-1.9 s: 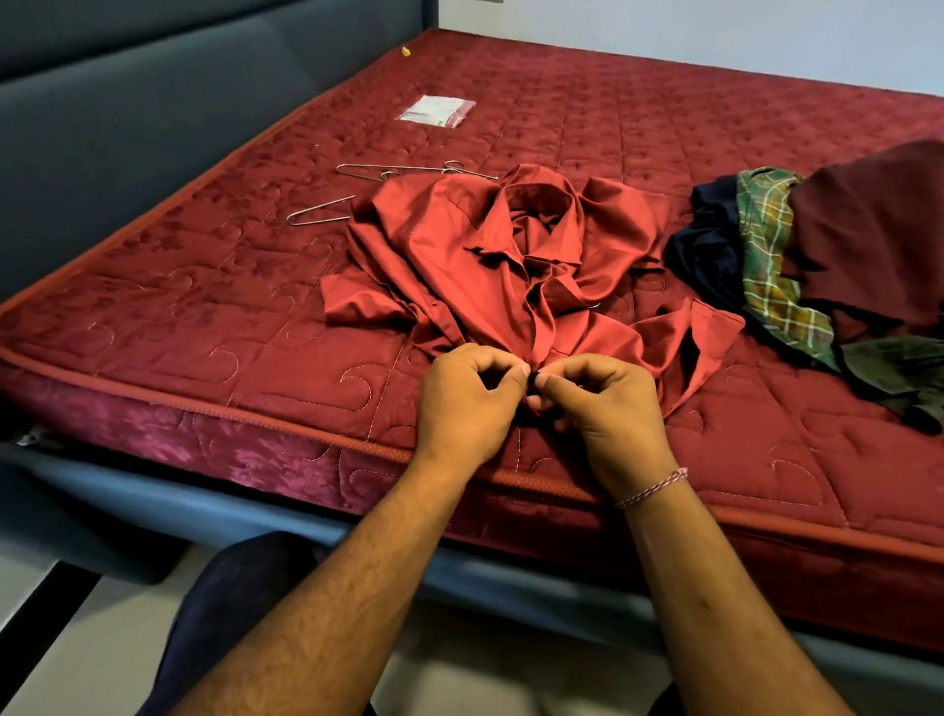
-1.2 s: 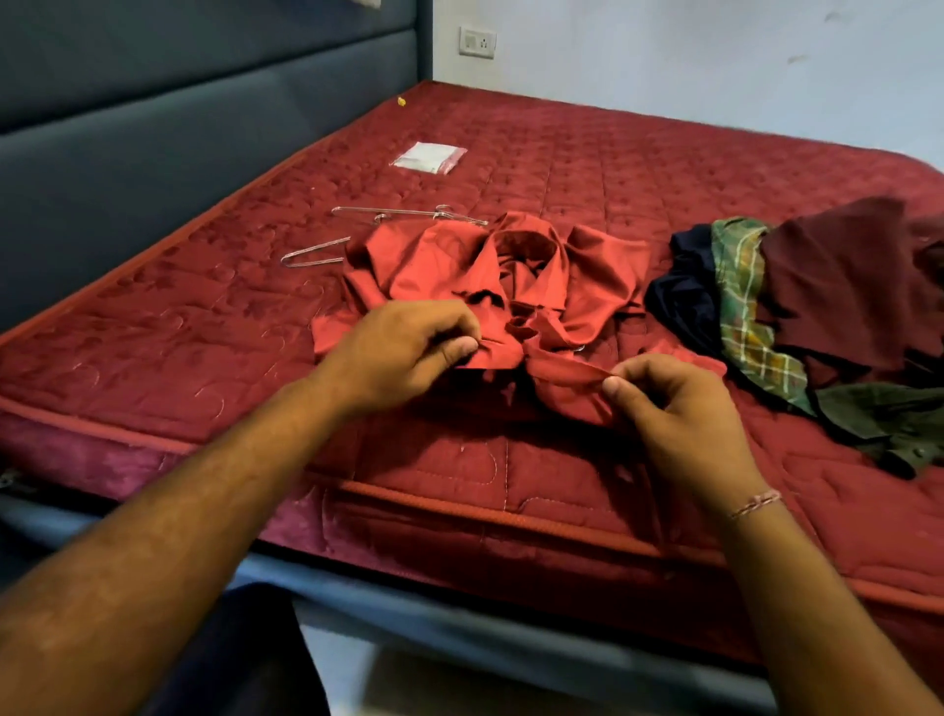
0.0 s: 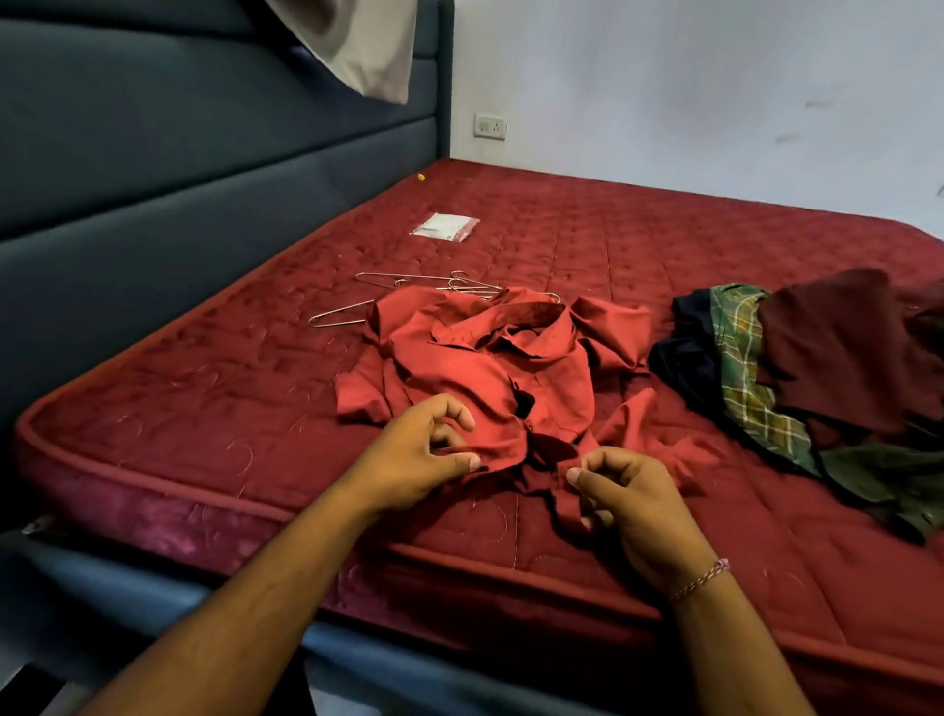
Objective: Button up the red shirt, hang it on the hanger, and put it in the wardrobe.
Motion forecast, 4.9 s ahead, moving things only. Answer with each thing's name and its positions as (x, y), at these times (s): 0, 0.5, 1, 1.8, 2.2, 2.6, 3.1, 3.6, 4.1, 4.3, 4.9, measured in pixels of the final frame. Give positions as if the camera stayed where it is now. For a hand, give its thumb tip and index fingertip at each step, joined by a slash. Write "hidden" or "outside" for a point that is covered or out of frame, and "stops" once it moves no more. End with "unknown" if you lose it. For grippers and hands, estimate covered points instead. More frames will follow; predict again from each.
red button-up shirt: (509, 384) (505, 398) (508, 393) (515, 404) (516, 406) (514, 408) (511, 405) (511, 407) (514, 411) (514, 412) (541, 386)
left hand: (475, 465)/(468, 434) (477, 478)/(475, 476) (499, 478)/(494, 479) (526, 500)/(524, 495) (520, 492)/(523, 491) (526, 494)/(528, 498) (526, 498)/(530, 506) (523, 509)/(526, 511) (483, 538)/(484, 508) (480, 501)/(481, 493) (472, 281)/(477, 272)
right hand: (567, 479)/(577, 488) (566, 494)/(573, 504) (568, 489)/(575, 498) (539, 502)/(541, 499) (554, 511)/(540, 498) (543, 508)/(543, 500) (532, 512)/(532, 498) (538, 509)/(538, 510) (547, 565)/(547, 545) (565, 544)/(556, 533) (665, 322)/(676, 332)

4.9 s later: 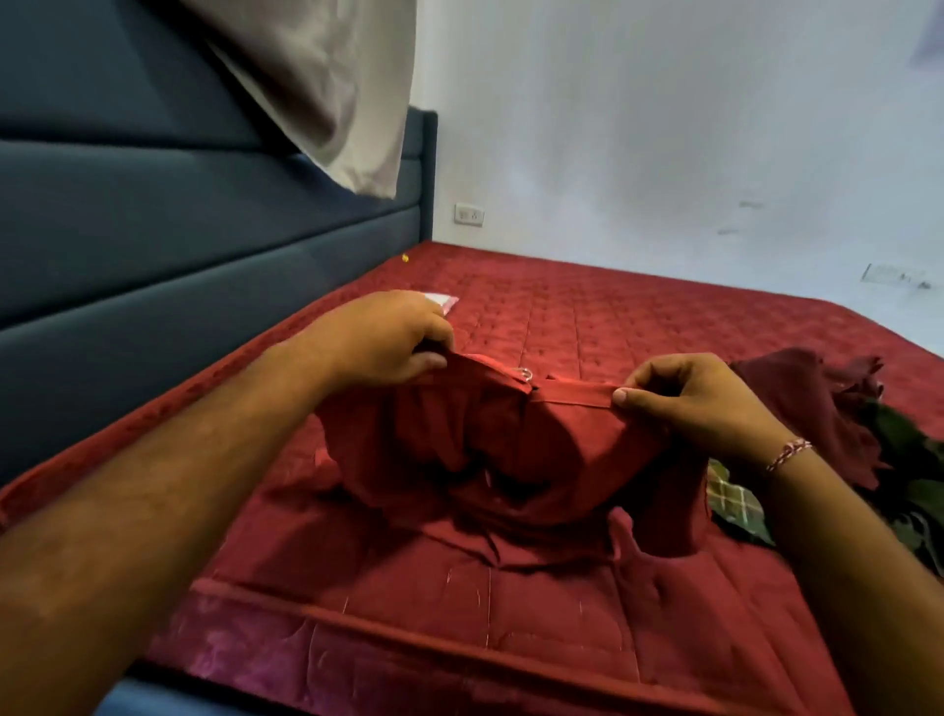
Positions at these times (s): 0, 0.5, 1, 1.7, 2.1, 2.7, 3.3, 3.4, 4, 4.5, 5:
red button-up shirt: (509, 458) (532, 431) (531, 438) (475, 440) (473, 441) (473, 444) (471, 446) (470, 446) (470, 443) (472, 444) (473, 453)
left hand: (447, 363)/(452, 355) (489, 294)/(497, 300) (493, 282)/(511, 273) (481, 496)/(487, 495) (474, 498)/(472, 502) (474, 505)/(470, 515) (472, 518)/(468, 528) (470, 518)/(473, 527) (475, 506)/(481, 515) (478, 502)/(484, 521) (461, 546)/(466, 542)
right hand: (615, 400)/(624, 409) (635, 327)/(647, 332) (585, 310)/(593, 321) (496, 508)/(499, 505) (491, 514)/(493, 509) (497, 523)/(489, 503) (484, 524)/(480, 506) (481, 524)/(478, 506) (492, 516)/(489, 506) (487, 513)/(497, 515) (499, 584)/(504, 570)

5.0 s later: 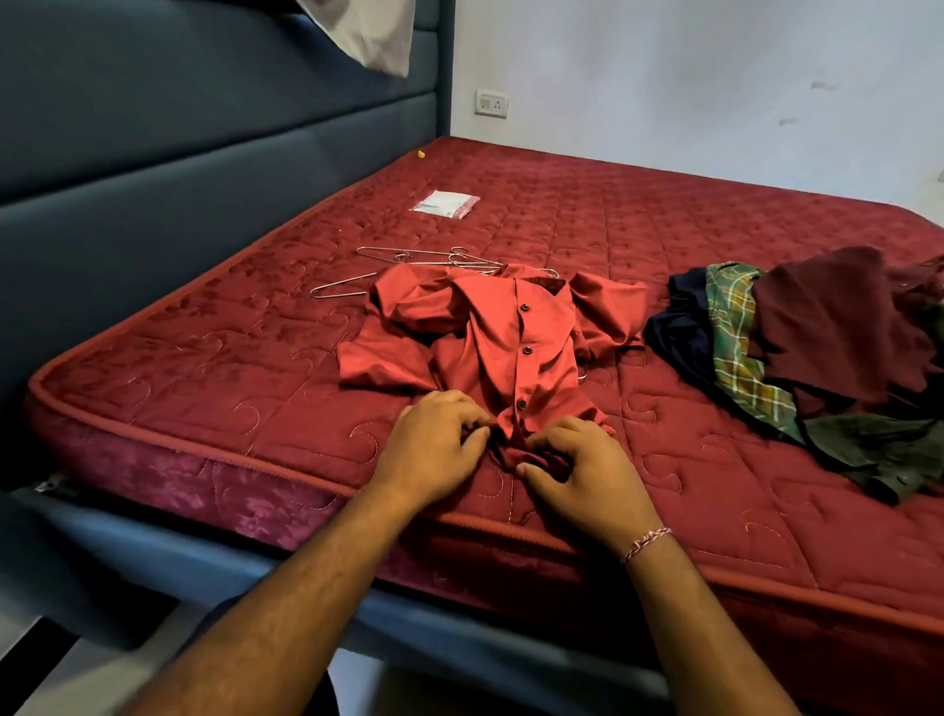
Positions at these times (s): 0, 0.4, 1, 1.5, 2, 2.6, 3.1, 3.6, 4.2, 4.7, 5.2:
red button-up shirt: (499, 343) (499, 350) (482, 344) (510, 338) (485, 261) (488, 307) (489, 308) (486, 309) stops
left hand: (486, 431)/(490, 429) (437, 344)/(450, 356) (420, 333)/(426, 324) (426, 261)/(450, 263) (464, 286)/(475, 267) (492, 386)/(488, 382) (496, 386)/(494, 390) (493, 386)/(491, 390) (491, 391)/(495, 397) stops
right hand: (523, 466)/(527, 455) (537, 411)/(537, 402) (486, 381)/(482, 378) (582, 271)/(593, 274) (533, 303)/(554, 311) (508, 393)/(515, 391) (504, 393)/(509, 391) (514, 397)/(508, 392) (498, 398)/(502, 390) (507, 401)/(511, 391) (506, 398)/(525, 393)

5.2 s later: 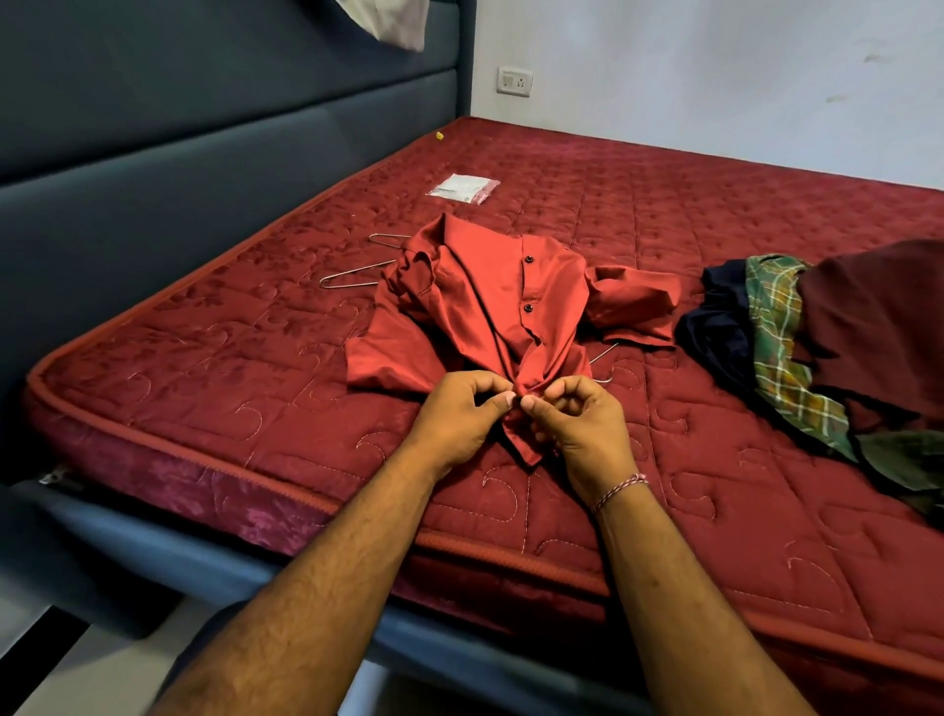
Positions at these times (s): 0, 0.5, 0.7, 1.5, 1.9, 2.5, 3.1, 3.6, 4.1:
red button-up shirt: (506, 310) (509, 311) (510, 394) (486, 424) (492, 424) (489, 415) (501, 396) (532, 401) (534, 414)
wire hanger: hidden hidden hidden hidden (477, 260) (492, 234) (446, 191) (571, 255) (586, 256)
left hand: (512, 397)/(518, 401) (550, 391)/(553, 384) (516, 382)/(519, 341) (400, 280)/(411, 278) (404, 269)/(406, 267) (414, 228)/(416, 229) (296, 152)/(300, 155) (490, 236)/(485, 246) (504, 327)/(483, 335)
right hand: (526, 403)/(548, 397) (518, 386)/(527, 389) (539, 459)/(526, 469) (539, 353)/(545, 336) (547, 355)/(550, 337) (554, 362)/(555, 333) (638, 273)/(617, 234) (611, 194)/(614, 224) (674, 229)/(662, 221)

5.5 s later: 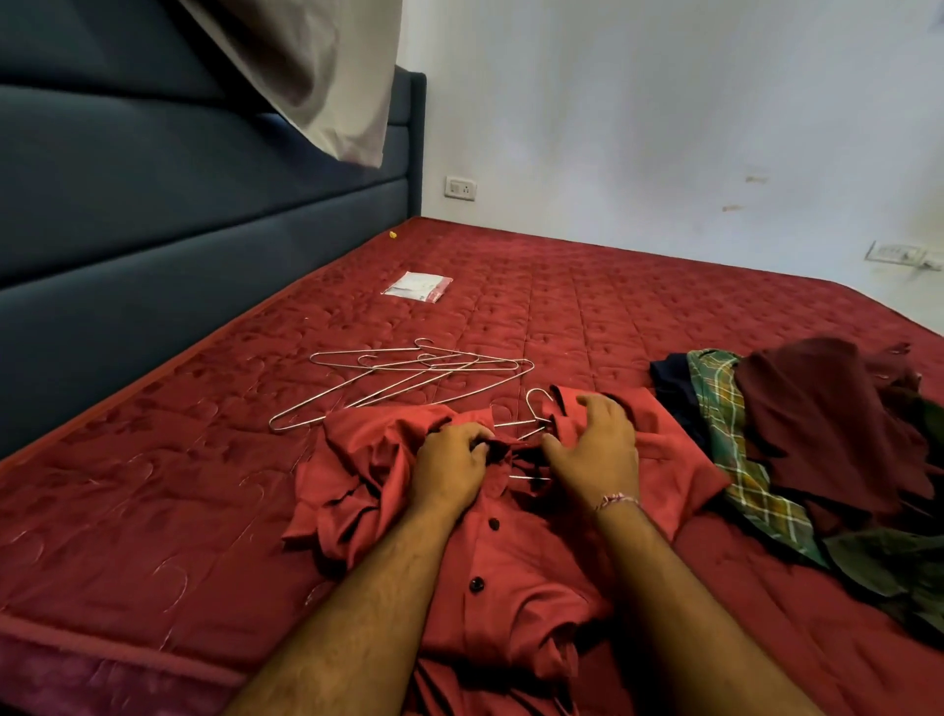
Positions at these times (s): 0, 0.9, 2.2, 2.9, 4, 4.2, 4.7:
red button-up shirt: (501, 539) (500, 559) (502, 568) stops
wire hanger: (525, 438) (531, 436) (535, 428) (538, 429) (538, 428) (536, 428) (550, 428)
left hand: (482, 447)/(496, 437) (501, 457)/(495, 455) (507, 468)/(509, 477) (509, 470)/(520, 475) (510, 480)/(518, 486) (506, 480)/(512, 489) (513, 491)/(520, 498)
right hand: (544, 440)/(569, 414) (533, 482)/(548, 468) (521, 482)/(517, 477) (520, 483)/(519, 484) (520, 484)/(523, 494) (520, 484)/(525, 498) (521, 500)/(531, 501)

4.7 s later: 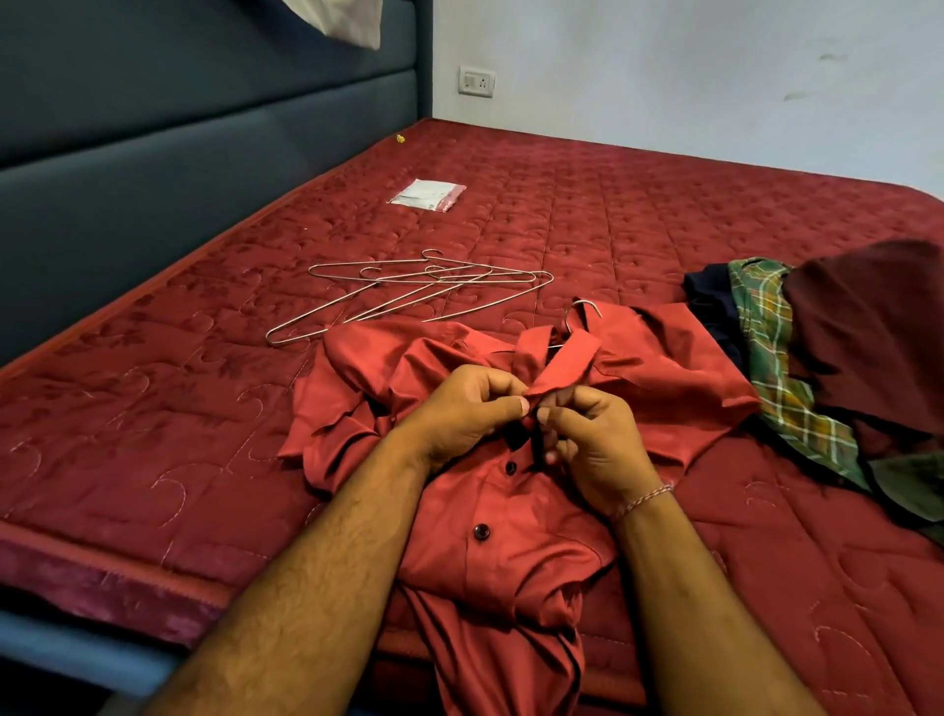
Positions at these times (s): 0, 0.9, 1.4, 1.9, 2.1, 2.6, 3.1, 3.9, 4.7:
red button-up shirt: (509, 484) (524, 480) (625, 30) hidden hidden hidden hidden hidden hidden
wire hanger: (565, 340) (559, 342) outside hidden hidden hidden hidden hidden hidden
left hand: (522, 407)/(528, 415) (522, 413)/(523, 406) outside unknown
right hand: (531, 417)/(541, 418) (577, 353)/(595, 374) outside unknown

